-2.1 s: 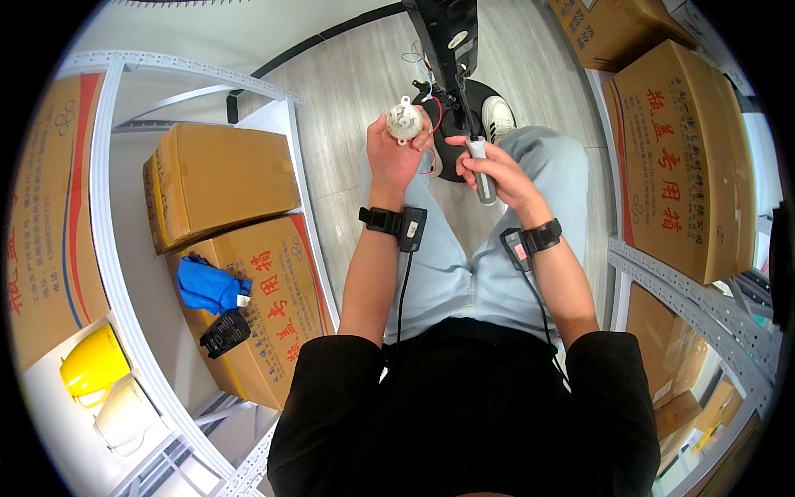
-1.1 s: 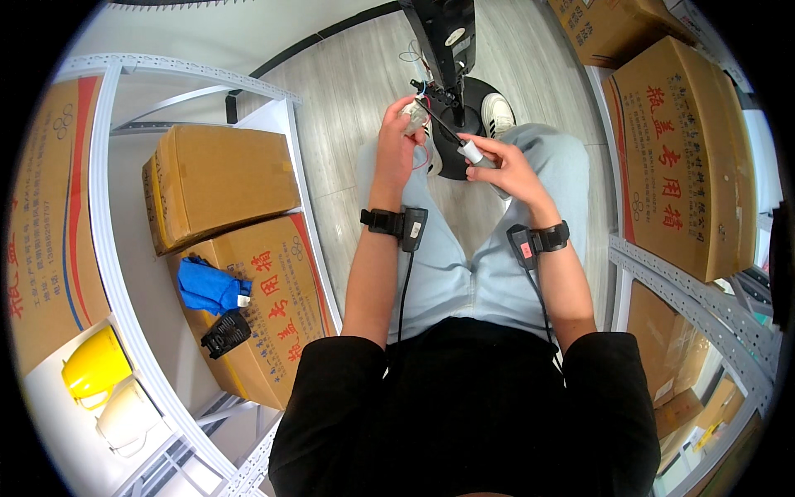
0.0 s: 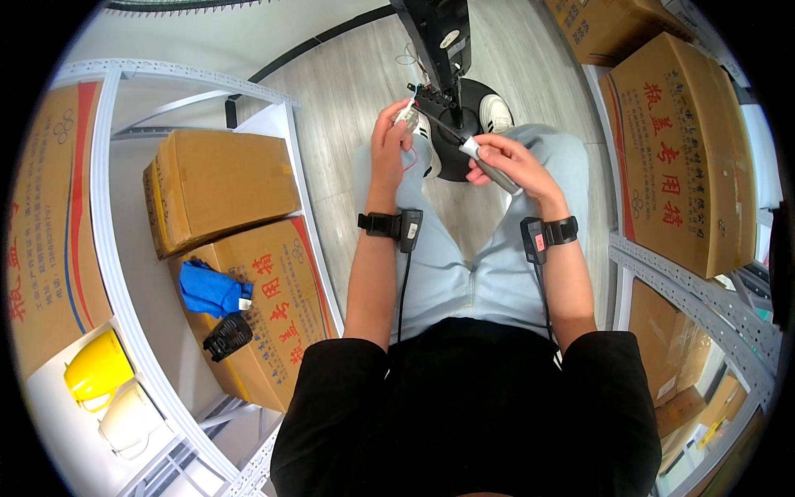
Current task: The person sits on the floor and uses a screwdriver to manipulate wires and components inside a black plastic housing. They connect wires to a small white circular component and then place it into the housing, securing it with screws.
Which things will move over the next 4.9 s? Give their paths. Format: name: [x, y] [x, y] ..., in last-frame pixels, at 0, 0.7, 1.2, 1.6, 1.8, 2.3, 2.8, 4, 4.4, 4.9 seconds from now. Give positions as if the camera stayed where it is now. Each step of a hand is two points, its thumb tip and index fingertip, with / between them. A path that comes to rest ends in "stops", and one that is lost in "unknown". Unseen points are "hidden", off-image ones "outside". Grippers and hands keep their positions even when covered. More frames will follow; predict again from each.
gray-handled screwdriver: [470, 147] [468, 133] [465, 129] [465, 128] [465, 126] [469, 124] [468, 129] [467, 123] [468, 123] [466, 130]
white circular component with red wires: [406, 118] [399, 116] [395, 116] [394, 116] [393, 115] [390, 113] [410, 110] [410, 109] [382, 104] [375, 100]
left hand: [401, 122]/[405, 102] [396, 123]/[399, 101] [395, 124]/[397, 102] [395, 125]/[393, 99] [393, 123]/[385, 97] [369, 111]/[378, 93] [403, 113]/[407, 100] [391, 109]/[395, 87] [367, 112]/[380, 96] [368, 111]/[367, 91]
right hand: [481, 149]/[467, 143] [498, 139]/[483, 135] [497, 133]/[482, 131] [493, 139]/[484, 127] [493, 141]/[485, 128] [503, 129]/[490, 125] [502, 131]/[489, 128] [505, 126]/[490, 123] [507, 129]/[492, 123] [503, 133]/[489, 127]

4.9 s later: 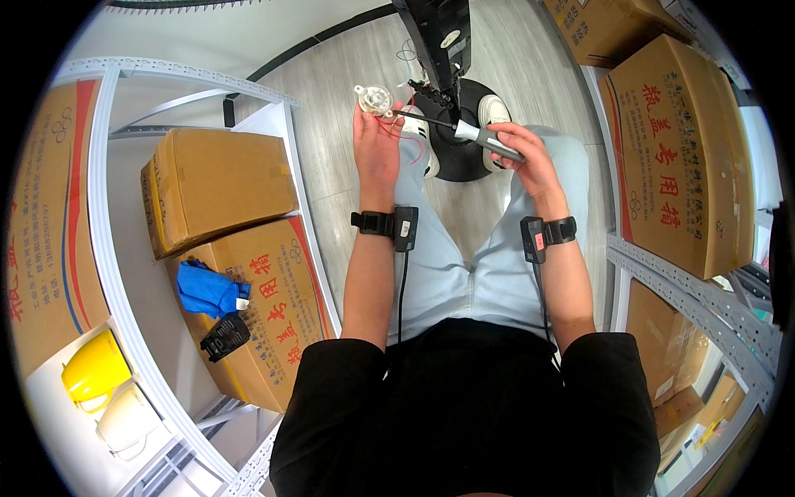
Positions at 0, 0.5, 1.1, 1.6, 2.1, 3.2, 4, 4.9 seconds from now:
gray-handled screwdriver: [465, 130] [464, 128] [463, 128] [462, 128] [464, 127] [470, 122] [529, 133] [491, 125]
white circular component with red wires: [374, 101] [379, 98] [400, 96] [400, 96] [399, 96] [391, 102] [397, 108] [449, 110]
left hand: [366, 112]/[365, 92] [373, 110]/[369, 91] [394, 111]/[388, 92] [392, 110]/[387, 94] [387, 110]/[385, 96] [377, 110]/[380, 97] [380, 111]/[394, 102] [441, 127]/[437, 107]
right hand: [501, 134]/[488, 128] [500, 134]/[487, 127] [498, 133]/[485, 127] [494, 136]/[484, 126] [502, 134]/[488, 125] [512, 131]/[496, 121] [507, 136]/[496, 129] [460, 124]/[463, 115]

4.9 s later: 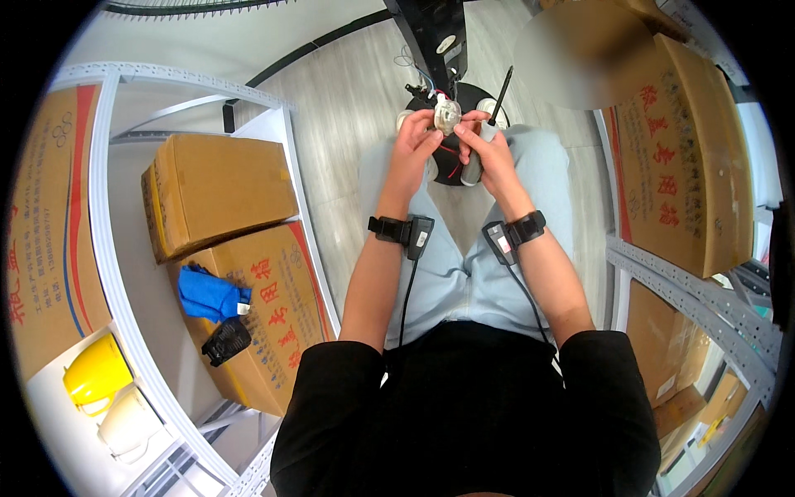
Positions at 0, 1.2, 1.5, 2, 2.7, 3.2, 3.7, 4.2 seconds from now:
white circular component with red wires: [446, 114] [475, 102] [473, 103] [476, 104] [482, 100] stops
left hand: [438, 132]/[434, 111] [410, 96]/[414, 91] [404, 98]/[412, 94] [401, 97]/[410, 97] [394, 95]/[404, 97] stops
right hand: [457, 128]/[460, 119] [485, 100]/[459, 102] [483, 101]/[456, 103] [489, 100]/[460, 101] [497, 98]/[468, 99] stops

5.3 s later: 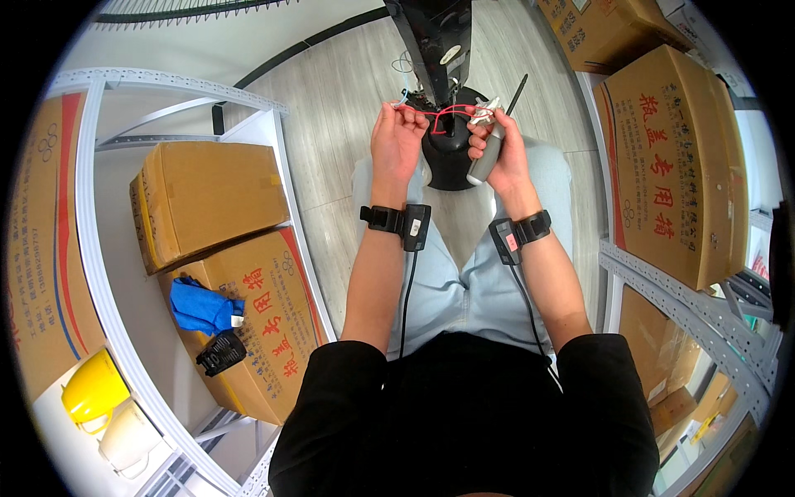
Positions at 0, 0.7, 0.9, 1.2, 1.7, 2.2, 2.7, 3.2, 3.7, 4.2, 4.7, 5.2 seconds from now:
gray-handled screwdriver: [498, 130] [491, 132] [485, 130] [469, 127] [463, 127] [462, 128] [460, 125] [466, 126] [462, 126] [473, 127] [493, 125] [495, 124]
white circular component with red wires: [484, 112] [471, 116] [463, 118] [441, 113] [435, 112] [434, 117] [430, 113] [439, 112] [434, 114] [447, 113] [469, 107] [468, 108]
left hand: [380, 102]/[400, 109] [407, 105]/[418, 104] [403, 106]/[414, 104] [399, 107]/[407, 104] [402, 110]/[411, 105] [404, 110]/[411, 104] [401, 109]/[408, 104] [392, 110]/[400, 103] [400, 110]/[408, 101] [399, 110]/[408, 102] [391, 111]/[398, 104] [419, 113]/[418, 111]
right hand: [499, 110]/[469, 110] [483, 117]/[459, 115] [469, 121]/[463, 124] [439, 127]/[447, 111] [433, 127]/[440, 111] [438, 119]/[434, 128] [432, 122]/[435, 120] [439, 120]/[442, 117] [435, 121]/[437, 123] [453, 115]/[446, 123] [482, 110]/[470, 114] [477, 113]/[470, 109]

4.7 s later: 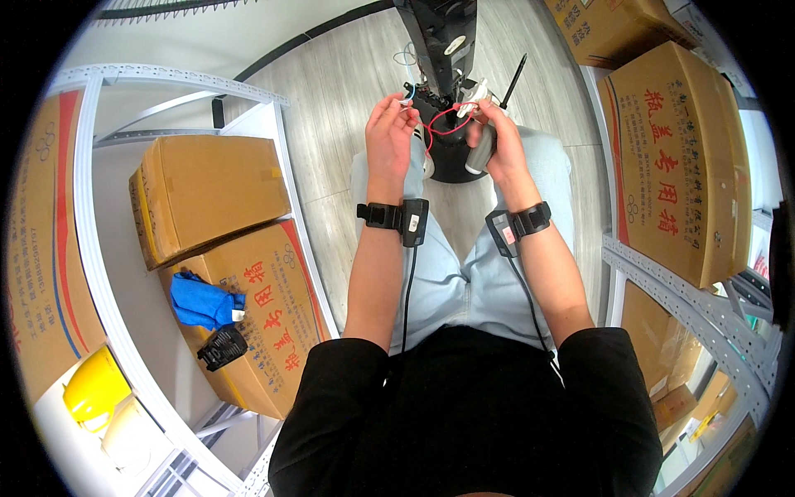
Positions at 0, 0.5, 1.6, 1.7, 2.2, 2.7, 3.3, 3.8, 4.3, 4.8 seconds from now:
gray-handled screwdriver: [497, 117] [498, 116] [479, 121] [479, 121] [481, 121] stops
white circular component with red wires: [472, 98] [471, 99] [456, 109] stops
left hand: [392, 102]/[400, 95] [421, 105]/[420, 102] [453, 125]/[444, 103] [453, 125]/[445, 105] [453, 123]/[449, 106] [448, 123]/[445, 108] [448, 123]/[444, 109] [451, 124]/[444, 102] stops
right hand: [485, 101]/[473, 106] [480, 105]/[473, 101] [461, 112]/[460, 117] [460, 112]/[459, 118] [466, 107]/[454, 117] [472, 104]/[455, 116] [468, 107]/[456, 120] [473, 105]/[457, 116] [479, 100]/[461, 112] [473, 103]/[463, 114]

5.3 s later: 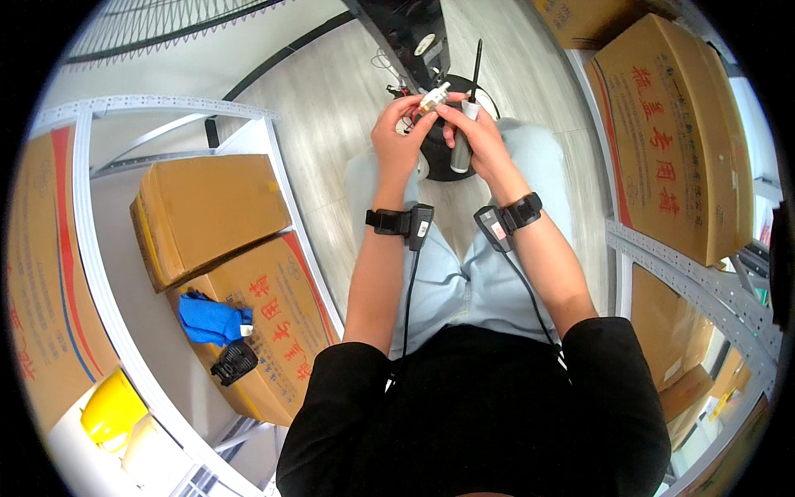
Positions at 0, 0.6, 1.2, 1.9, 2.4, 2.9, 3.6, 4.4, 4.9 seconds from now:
gray-handled screwdriver: [470, 111] [463, 95] [464, 91] [484, 135] [482, 117] [486, 121] [499, 134] [507, 130] [511, 140]
white circular component with red wires: [434, 98] [423, 82] [433, 79] [430, 122] [411, 116] [392, 110] stops
left hand: [431, 115]/[418, 96] [429, 99]/[409, 85] [436, 91]/[412, 81] [417, 129]/[421, 118] [414, 102]/[411, 92] [407, 75]/[410, 59] [411, 82]/[415, 69] stops
right hand: [441, 109]/[441, 102] [429, 90]/[439, 83] [435, 82]/[441, 84] [473, 149]/[475, 136] [475, 133]/[481, 114] [487, 135]/[483, 116] [503, 145]/[495, 130] [504, 147]/[504, 117] [510, 156]/[507, 125]

